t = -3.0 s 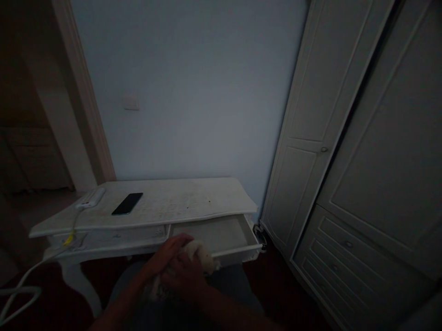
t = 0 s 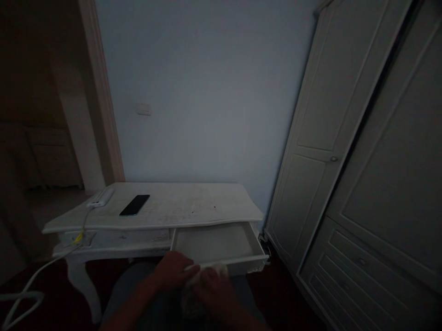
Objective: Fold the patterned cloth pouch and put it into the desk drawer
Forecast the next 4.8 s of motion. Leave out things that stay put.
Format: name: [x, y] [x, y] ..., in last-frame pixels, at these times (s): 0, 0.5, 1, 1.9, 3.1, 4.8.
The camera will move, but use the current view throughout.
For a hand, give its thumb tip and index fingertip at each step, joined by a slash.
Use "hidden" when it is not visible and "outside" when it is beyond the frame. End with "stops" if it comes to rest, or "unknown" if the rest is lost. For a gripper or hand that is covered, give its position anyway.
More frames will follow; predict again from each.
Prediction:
patterned beige cloth pouch: [204, 283] [247, 278] [191, 283] [248, 280] [192, 279] [208, 259]
left hand: [198, 263]/[189, 274] [197, 269]/[188, 274] [190, 258]/[187, 267] [190, 275]/[188, 269] [197, 248]/[197, 264] unknown
right hand: [196, 299]/[193, 286] [255, 289]/[249, 275] [169, 303]/[168, 282] [252, 288]/[248, 277] [189, 302]/[191, 282] [213, 273]/[214, 262]

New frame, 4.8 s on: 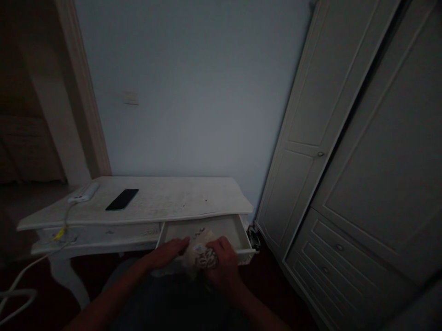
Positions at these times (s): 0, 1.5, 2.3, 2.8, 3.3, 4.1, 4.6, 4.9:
patterned beige cloth pouch: [200, 252] [262, 239] [182, 246] [215, 249] [218, 248] [223, 247] [190, 234] [186, 255]
right hand: [205, 265]/[205, 254] [270, 249]/[267, 235] [182, 262]/[177, 247] [212, 301]/[213, 273] [207, 301]/[213, 278] [211, 288]/[213, 277] [205, 288]/[212, 279] [207, 283]/[213, 278]

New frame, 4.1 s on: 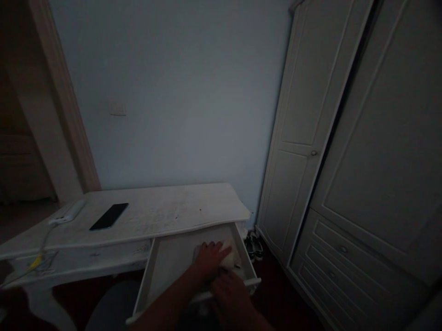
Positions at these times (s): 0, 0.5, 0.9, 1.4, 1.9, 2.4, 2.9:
patterned beige cloth pouch: [221, 258] [186, 246] [182, 270] [232, 264] [185, 251] [185, 278] [226, 267]
left hand: [222, 267]/[231, 249] [185, 243]/[189, 232] [180, 282]/[188, 260] [229, 268]/[235, 254] [185, 239]/[189, 231] [179, 292]/[188, 270] [221, 277]/[226, 268]
right hand: [209, 307]/[211, 294] [203, 307]/[210, 296] [204, 302]/[211, 295] [200, 301]/[209, 297] [197, 303]/[210, 298] [200, 300]/[210, 295] [202, 300]/[208, 291]

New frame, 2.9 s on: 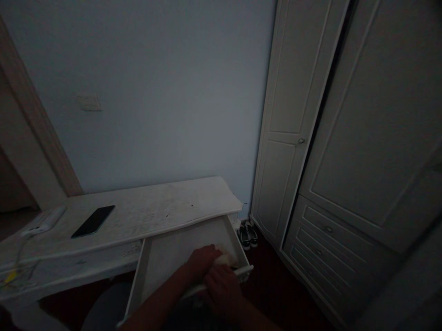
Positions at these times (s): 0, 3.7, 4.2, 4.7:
patterned beige cloth pouch: [221, 257] hidden hidden [131, 285]
white desk drawer: [186, 261] [196, 259] stops
right hand: [198, 291]/[203, 282] [166, 312]/[173, 298] [161, 315]/[169, 299] [201, 300]/[196, 272]

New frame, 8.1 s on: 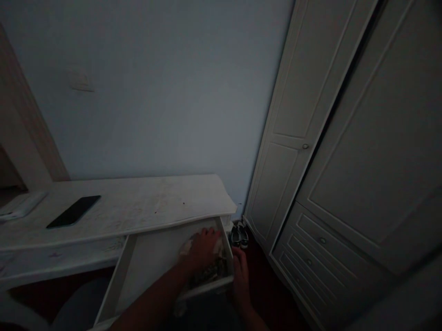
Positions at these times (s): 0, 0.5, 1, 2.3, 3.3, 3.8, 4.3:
patterned beige cloth pouch: [206, 260] [163, 270] [151, 266] [203, 237] [155, 259] [194, 257] [153, 263]
white desk drawer: [171, 268] [179, 259] [182, 259] stops
left hand: [215, 254]/[220, 236] [158, 280]/[176, 256] [160, 258]/[166, 238] [147, 306]/[145, 299] stops
right hand: [236, 258]/[230, 251] [236, 255]/[234, 248] [156, 276]/[153, 250] [202, 225]/[202, 220] [159, 257]/[152, 238] [206, 266]/[191, 255] [159, 257]/[153, 247]

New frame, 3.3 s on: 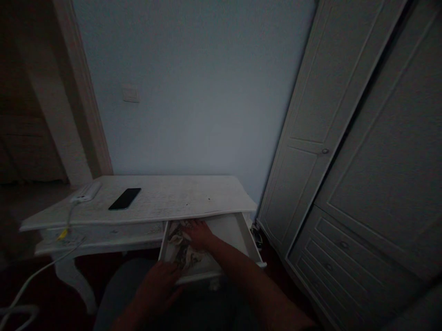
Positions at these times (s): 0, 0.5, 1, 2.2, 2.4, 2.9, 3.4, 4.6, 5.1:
patterned beige cloth pouch: [184, 246] [217, 248] [182, 250] [215, 238] [226, 247] [180, 247] [216, 252] [221, 248] [218, 252]
right hand: [186, 244]/[180, 228] [228, 257]/[215, 246] [187, 245]/[181, 236] [217, 226]/[216, 219] [228, 248]/[225, 238] [176, 258]/[175, 242] [222, 265]/[214, 246] [219, 239]/[218, 225] [222, 267]/[211, 243]

